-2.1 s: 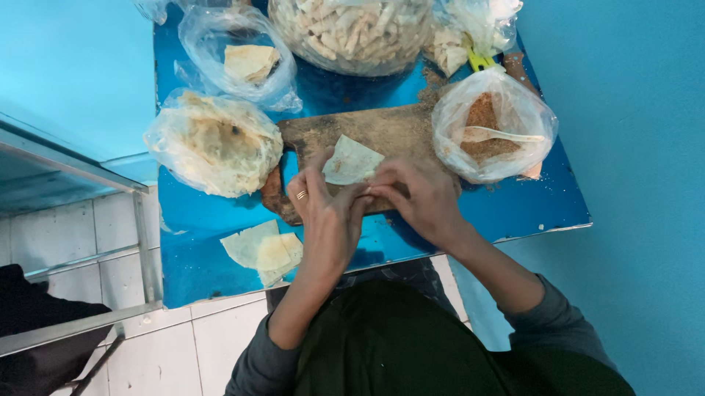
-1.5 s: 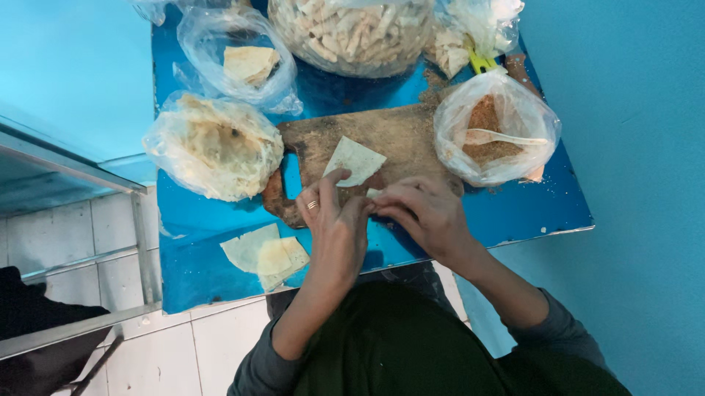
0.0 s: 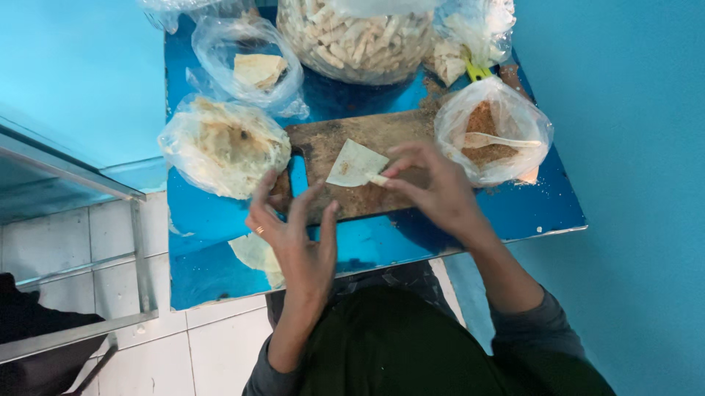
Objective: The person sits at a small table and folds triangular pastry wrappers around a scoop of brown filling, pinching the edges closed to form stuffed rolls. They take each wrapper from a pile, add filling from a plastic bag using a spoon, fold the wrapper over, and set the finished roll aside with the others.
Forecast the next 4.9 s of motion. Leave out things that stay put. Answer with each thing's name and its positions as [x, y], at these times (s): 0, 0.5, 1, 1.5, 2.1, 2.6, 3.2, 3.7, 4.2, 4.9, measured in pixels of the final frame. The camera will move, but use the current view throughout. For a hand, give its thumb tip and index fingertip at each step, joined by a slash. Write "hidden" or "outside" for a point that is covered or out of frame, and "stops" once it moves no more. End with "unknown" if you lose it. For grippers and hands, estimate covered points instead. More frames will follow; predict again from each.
small stuffed pastry roll: [378, 179] [367, 230] [362, 234] [363, 233] [359, 226] hidden hidden hidden hidden hidden
white plastic spoon: [499, 141] [499, 141] [499, 141] [499, 141] [499, 141] [499, 141] [484, 143] [484, 144] [464, 141] [374, 158]
left hand: [337, 206]/[324, 187] [372, 239]/[369, 215] [367, 242]/[363, 221] [367, 242]/[360, 221] [363, 232]/[355, 206] [313, 200]/[302, 179] [333, 189]/[328, 181] [328, 184]/[322, 171] [330, 183]/[326, 173] [337, 177]/[335, 171]
right hand: [388, 189]/[390, 159] [399, 214]/[386, 182] [393, 236]/[388, 194] [396, 231]/[396, 193] [382, 229]/[376, 201] outside [509, 152]/[504, 138] [505, 134]/[504, 131] [491, 132]/[485, 131] [414, 177]/[396, 155]

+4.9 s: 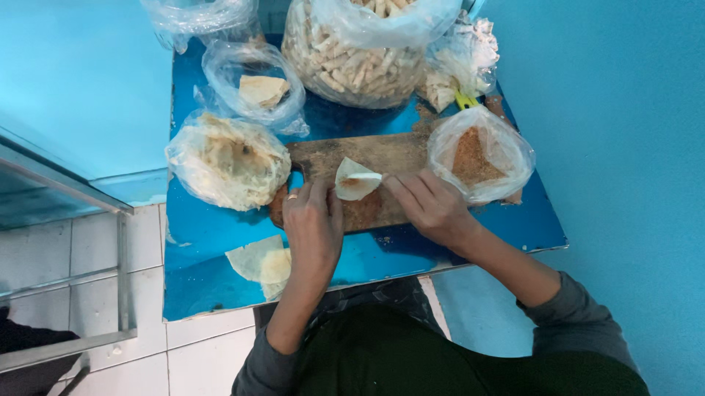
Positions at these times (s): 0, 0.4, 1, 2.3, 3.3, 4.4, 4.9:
white plastic spoon: [369, 177] [486, 158] [491, 157] [374, 176] [373, 177] [396, 170] [483, 154]
right hand: [406, 196]/[390, 174] [503, 162]/[504, 157] [516, 150]/[515, 150] [395, 173]/[394, 170] [402, 183]/[396, 177] [422, 168]/[417, 167] [497, 171]/[501, 149]

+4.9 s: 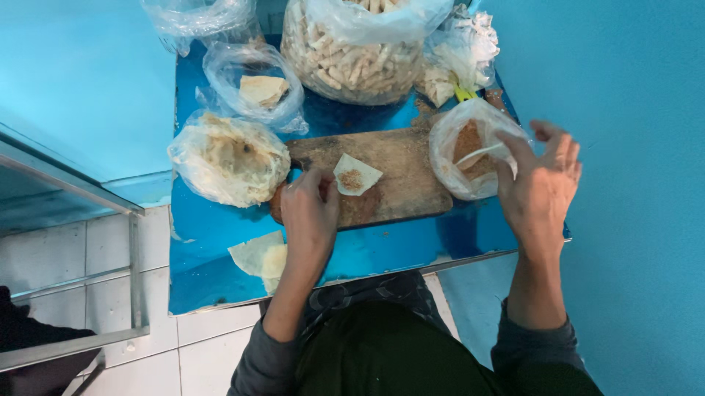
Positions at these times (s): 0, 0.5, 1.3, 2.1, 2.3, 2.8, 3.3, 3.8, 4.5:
triangular pastry wrapper: [355, 176] [352, 177] [348, 175] [348, 169] [347, 171] [343, 165] [343, 163] [346, 168] [355, 175]
left hand: [333, 185]/[329, 182] [338, 186]/[336, 179] [340, 189]/[342, 181] [340, 176]/[337, 162] [336, 181]/[338, 168] [339, 178]/[337, 167] [336, 174]/[336, 163] [338, 179]/[339, 169] [339, 175]/[342, 165]
right hand: [499, 164]/[501, 143] [373, 177]/[380, 171] [362, 186]/[355, 174] [353, 174]/[355, 168] [355, 175]/[352, 169] [350, 175]/[350, 169] [352, 179]/[351, 170] [353, 180]/[356, 171] [358, 171]/[363, 163]

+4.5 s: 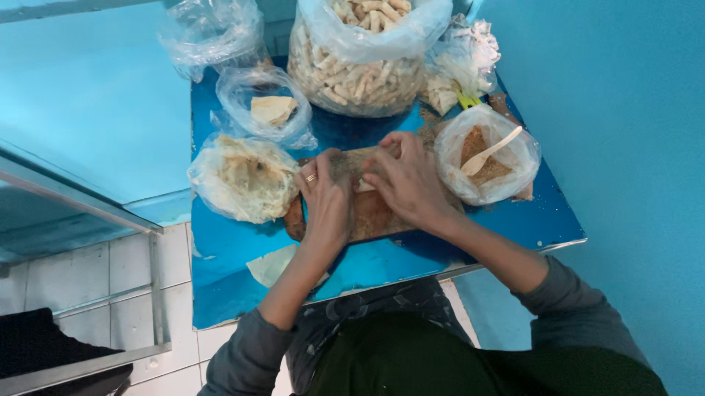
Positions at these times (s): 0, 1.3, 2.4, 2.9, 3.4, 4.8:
triangular pastry wrapper: [365, 186] [363, 222] [366, 264] [368, 252] hidden hidden
left hand: [349, 186]/[351, 176] [362, 237]/[356, 218] [360, 277]/[357, 262] [361, 272]/[324, 226] [282, 259]/[268, 251] [263, 246]/[255, 232]
right hand: [367, 182]/[371, 173] [364, 244]/[380, 213] [376, 264]/[387, 229] [375, 234]/[363, 211] unknown

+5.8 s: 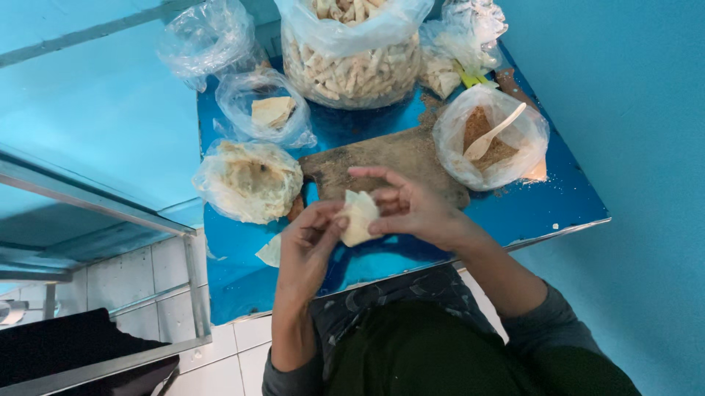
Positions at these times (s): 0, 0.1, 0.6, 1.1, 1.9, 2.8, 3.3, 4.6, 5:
triangular pastry wrapper: [359, 216] [358, 212] [345, 209] [381, 181] [358, 187] stops
triangular pastry wrapper: [357, 223] [357, 220] [337, 214] [311, 221] [352, 220] [357, 203] hidden [364, 201] [365, 202]
left hand: [345, 221]/[347, 207] [342, 219]/[339, 202] [334, 223]/[345, 219] [299, 238]/[303, 233] [349, 231]/[349, 230] [361, 220]/[359, 202] [381, 216]/[371, 190] [373, 223]/[366, 199] [377, 225]/[370, 202]
right hand: [374, 230]/[355, 173] [372, 219]/[358, 165] [368, 217]/[362, 182] [399, 170]/[406, 138] [379, 227]/[377, 175] [386, 192]/[380, 161] [299, 173]/[290, 169] [396, 176]/[365, 157] [291, 173]/[281, 171]

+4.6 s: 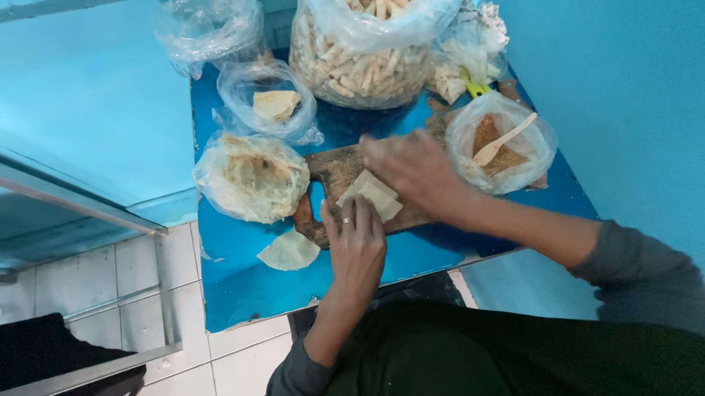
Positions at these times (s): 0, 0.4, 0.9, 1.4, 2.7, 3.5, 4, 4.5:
white plastic spoon: [503, 140] [503, 140] [503, 140] [503, 140] [476, 157] [506, 147] [505, 146] [395, 188]
left hand: [370, 226]/[363, 202] [373, 228]/[366, 205] [370, 230]/[365, 207] [370, 229]/[363, 203] [311, 238]/[302, 234] [316, 238]/[307, 238] [319, 237]/[308, 238] [338, 221]/[327, 219]
right hand: [394, 179]/[365, 159] [287, 171]/[276, 168] [318, 163]/[298, 180] [394, 198]/[367, 175] [490, 159]/[479, 149] [524, 137]/[519, 132] [527, 137]/[524, 131] [414, 177]/[412, 174]

